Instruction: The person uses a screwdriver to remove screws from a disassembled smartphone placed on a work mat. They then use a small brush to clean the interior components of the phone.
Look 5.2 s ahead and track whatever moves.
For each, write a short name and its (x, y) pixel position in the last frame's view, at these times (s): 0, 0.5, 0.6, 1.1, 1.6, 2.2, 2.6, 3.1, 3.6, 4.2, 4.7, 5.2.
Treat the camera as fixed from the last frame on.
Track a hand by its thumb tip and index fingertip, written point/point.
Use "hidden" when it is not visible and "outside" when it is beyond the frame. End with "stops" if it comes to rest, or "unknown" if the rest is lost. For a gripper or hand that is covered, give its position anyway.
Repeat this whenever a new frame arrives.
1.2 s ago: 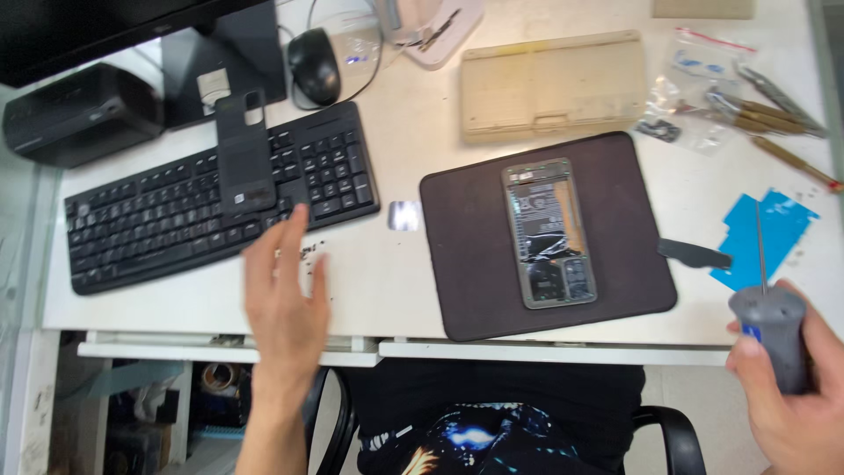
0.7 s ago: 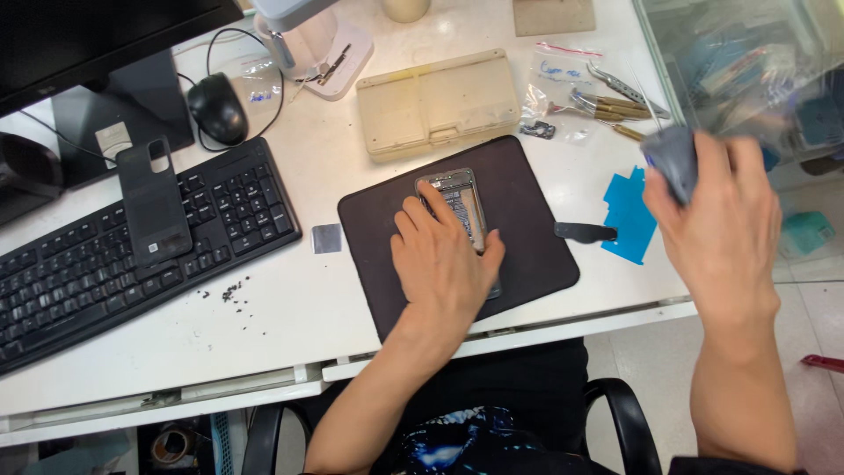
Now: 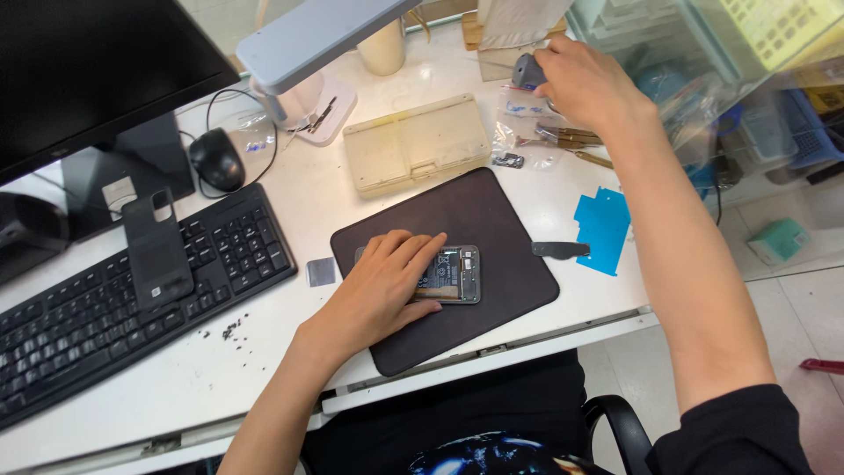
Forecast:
gray electric rotary tool: (530, 73) (551, 82) stops
brass precision screwdriver: hidden hidden hidden (593, 143) (513, 181) (400, 229) (395, 238) hidden hidden (389, 240) (419, 225) (405, 214)
left hand: (433, 313)/(442, 237) (416, 300)/(474, 268) (433, 304)/(482, 269) (418, 356)/(434, 312) (410, 348)/(400, 308) (412, 353)/(401, 306) (413, 352)/(402, 307) (414, 351)/(402, 307) (414, 354)/(403, 308) (376, 305)/(359, 279) (390, 284)/(382, 281) (395, 289)/(381, 288)
right hand: (539, 93)/(542, 66) (583, 143)/(578, 140) (584, 144)/(580, 141) (609, 150)/(615, 145) (490, 190)/(485, 181) (399, 247)/(398, 182) (391, 257)/(382, 219) (386, 264)/(373, 248) (380, 264)/(342, 226) (391, 257)/(357, 207) (417, 241)/(396, 188) (401, 225)/(384, 177)

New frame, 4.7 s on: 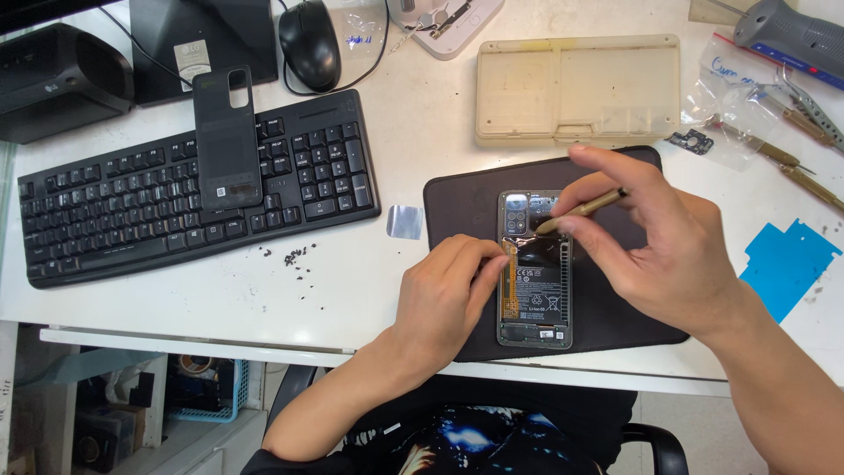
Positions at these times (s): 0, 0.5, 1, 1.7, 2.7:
brass precision screwdriver: (580, 210) (564, 189) (568, 172) (574, 166) (561, 173)
left hand: (505, 264)/(495, 257) (508, 271)/(493, 266) (505, 275)/(494, 270) (508, 282)/(495, 274) (507, 282)/(494, 276)
right hand: (564, 226)/(571, 153) (547, 198)/(558, 132) (554, 178)/(566, 115) (557, 175)/(566, 115) (543, 183)/(545, 129)

